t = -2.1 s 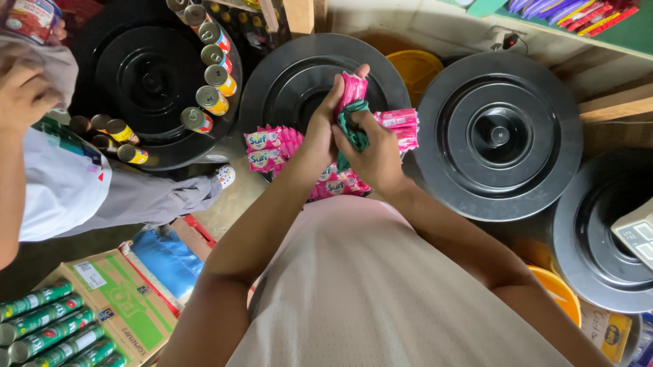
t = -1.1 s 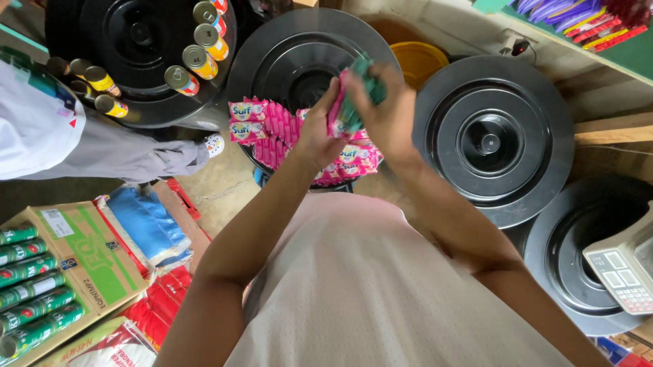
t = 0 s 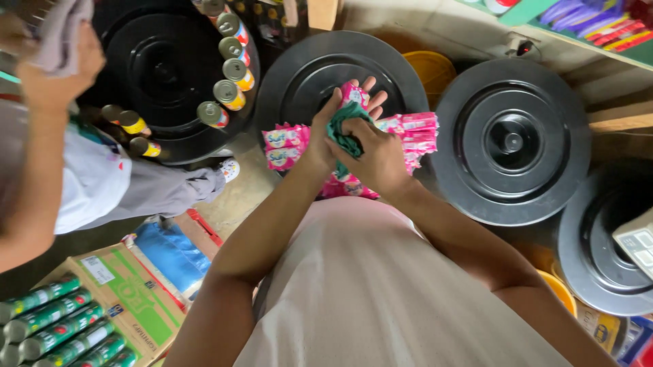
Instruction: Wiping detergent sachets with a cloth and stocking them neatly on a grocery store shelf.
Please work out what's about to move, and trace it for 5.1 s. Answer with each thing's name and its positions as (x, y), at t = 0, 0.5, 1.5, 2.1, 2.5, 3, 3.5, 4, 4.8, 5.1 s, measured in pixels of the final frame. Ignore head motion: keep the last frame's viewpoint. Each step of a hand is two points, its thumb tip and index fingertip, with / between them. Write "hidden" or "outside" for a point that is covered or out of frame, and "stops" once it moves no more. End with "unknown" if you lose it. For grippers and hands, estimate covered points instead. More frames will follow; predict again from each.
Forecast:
green cloth: (346, 129) (317, 98) (349, 100) (384, 149) (384, 149) (384, 149) (384, 149) (384, 149) hidden hidden
pink Surf detergent sachet: (353, 99) (313, 80) (323, 110) (348, 100) (386, 108) outside outside outside outside outside
left hand: (337, 90)/(362, 77) (306, 73)/(317, 71) (316, 89)/(334, 80) (336, 100)/(350, 91) (379, 119)/(383, 100) outside outside outside outside outside
right hand: (335, 139)/(352, 127) (307, 117)/(320, 102) (365, 122)/(369, 110) (400, 144)/(405, 141) (401, 118)/(409, 93) outside outside outside outside outside

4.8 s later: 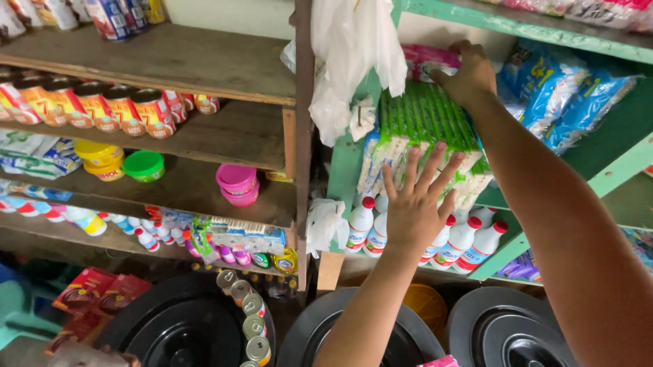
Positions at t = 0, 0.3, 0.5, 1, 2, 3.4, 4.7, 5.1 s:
green cloth: hidden hidden hidden hidden outside (411, 366) (367, 358) (345, 357)
pink Surf detergent sachet: outside outside outside outside outside (298, 362) (344, 322) (334, 319)
left hand: (451, 191)/(461, 155) (452, 192)/(462, 156) (451, 193)/(459, 156) (452, 192)/(461, 156) outside/(318, 358) outside (336, 329)/(348, 323) (325, 324)/(334, 316)
right hand: (431, 74)/(454, 45) (432, 76)/(451, 49) (430, 75)/(451, 49) (435, 72)/(452, 46) outside/(388, 365) (423, 346)/(398, 341) (355, 350)/(365, 340) (339, 337)/(348, 337)

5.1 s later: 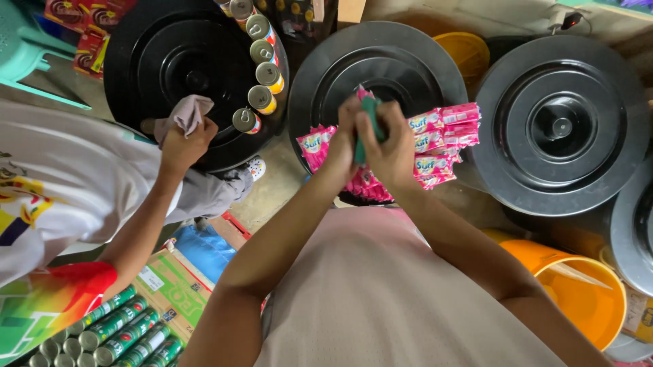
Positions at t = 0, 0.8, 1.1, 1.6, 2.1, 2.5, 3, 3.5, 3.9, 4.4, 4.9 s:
green cloth: (368, 124) (339, 113) (359, 107) (360, 122) (383, 115) (378, 112) (408, 89) (407, 89) (394, 99) (432, 94) (395, 145)
pink Surf detergent sachet: (362, 99) (349, 76) (362, 84) (368, 69) (393, 82) (391, 79) (377, 101) (382, 86) (395, 71) (367, 100) (360, 102)
left hand: (351, 102)/(363, 97) (336, 70)/(361, 59) (350, 83)/(372, 77) (356, 62)/(385, 47) (379, 71)/(404, 64) (371, 71)/(402, 55) (375, 77)/(409, 61) (379, 70)/(412, 57) (377, 62)/(413, 46) (354, 74)/(393, 72) (359, 103)/(360, 83)
right hand: (365, 111)/(376, 113) (339, 104)/(351, 112) (360, 91)/(367, 102) (361, 108)/(371, 115) (373, 116)/(390, 123) (359, 120)/(380, 124) (384, 88)/(403, 97) (378, 95)/(395, 101) (366, 108)/(381, 107) (450, 73)/(447, 91) (390, 162)/(396, 150)

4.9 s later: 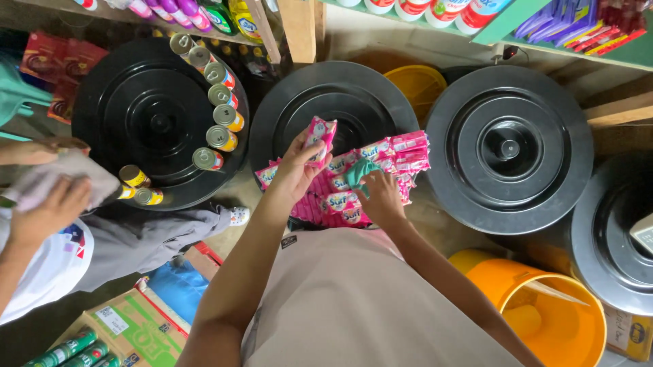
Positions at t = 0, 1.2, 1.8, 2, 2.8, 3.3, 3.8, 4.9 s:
green cloth: (360, 174) hidden hidden hidden hidden hidden (381, 200) (369, 173)
pink Surf detergent sachet: (319, 140) outside outside outside outside outside outside hidden
pink Surf detergent sachet: (268, 175) hidden hidden hidden hidden hidden hidden (288, 174)
left hand: (317, 141)/(317, 121) outside outside outside outside outside outside (289, 186)/(285, 163)
right hand: (358, 190)/(362, 179) outside outside outside outside outside outside (365, 177)/(374, 157)

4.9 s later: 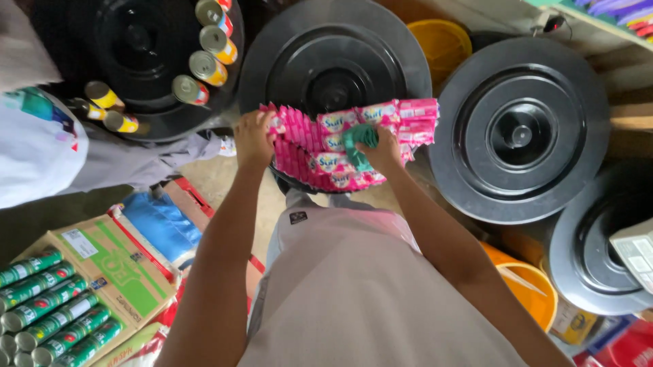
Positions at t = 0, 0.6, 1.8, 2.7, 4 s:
green cloth: (359, 144) (342, 126) (278, 100) (340, 52) (281, 87)
pink Surf detergent sachet: (271, 122) (325, 102) (328, 44) (335, 55) (361, 30)
left hand: (271, 135)/(272, 109) (322, 105)/(335, 96) (292, 34)/(337, 51) (320, 33)/(356, 20) (326, 34)/(358, 30)
right hand: (356, 146)/(372, 126) (357, 99)/(356, 83) (320, 55)/(323, 37) (399, 9)/outside (340, 38)/(348, 21)

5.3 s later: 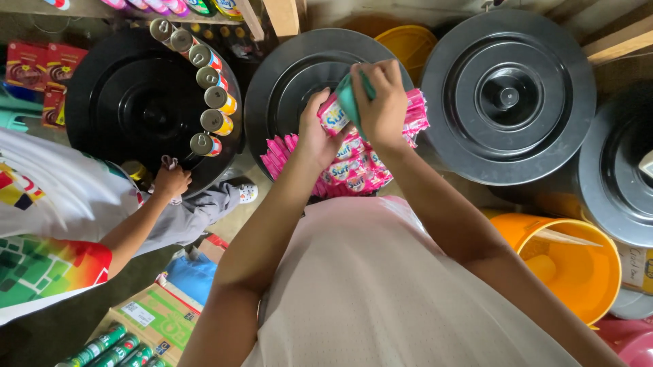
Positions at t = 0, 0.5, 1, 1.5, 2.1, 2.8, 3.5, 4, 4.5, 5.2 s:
green cloth: (352, 99) (326, 121) (374, 122) (368, 160) (368, 160) (368, 160) (368, 160) (368, 160) hidden hidden
pink Surf detergent sachet: (334, 113) (339, 94) (335, 129) (327, 121) (347, 127) (349, 119) (406, 33) outside outside outside
left hand: (322, 91)/(341, 90) (316, 95)/(335, 95) (318, 101)/(350, 105) (331, 119)/(336, 111) (347, 127)/(344, 116) (343, 112)/(344, 107) (344, 46)/(338, 17) outside outside outside
right hand: (345, 82)/(349, 73) (332, 98)/(334, 88) (385, 95)/(386, 97) (374, 120)/(379, 114) (368, 126)/(365, 121) (379, 112)/(374, 109) (420, 53)/(430, 26) unknown

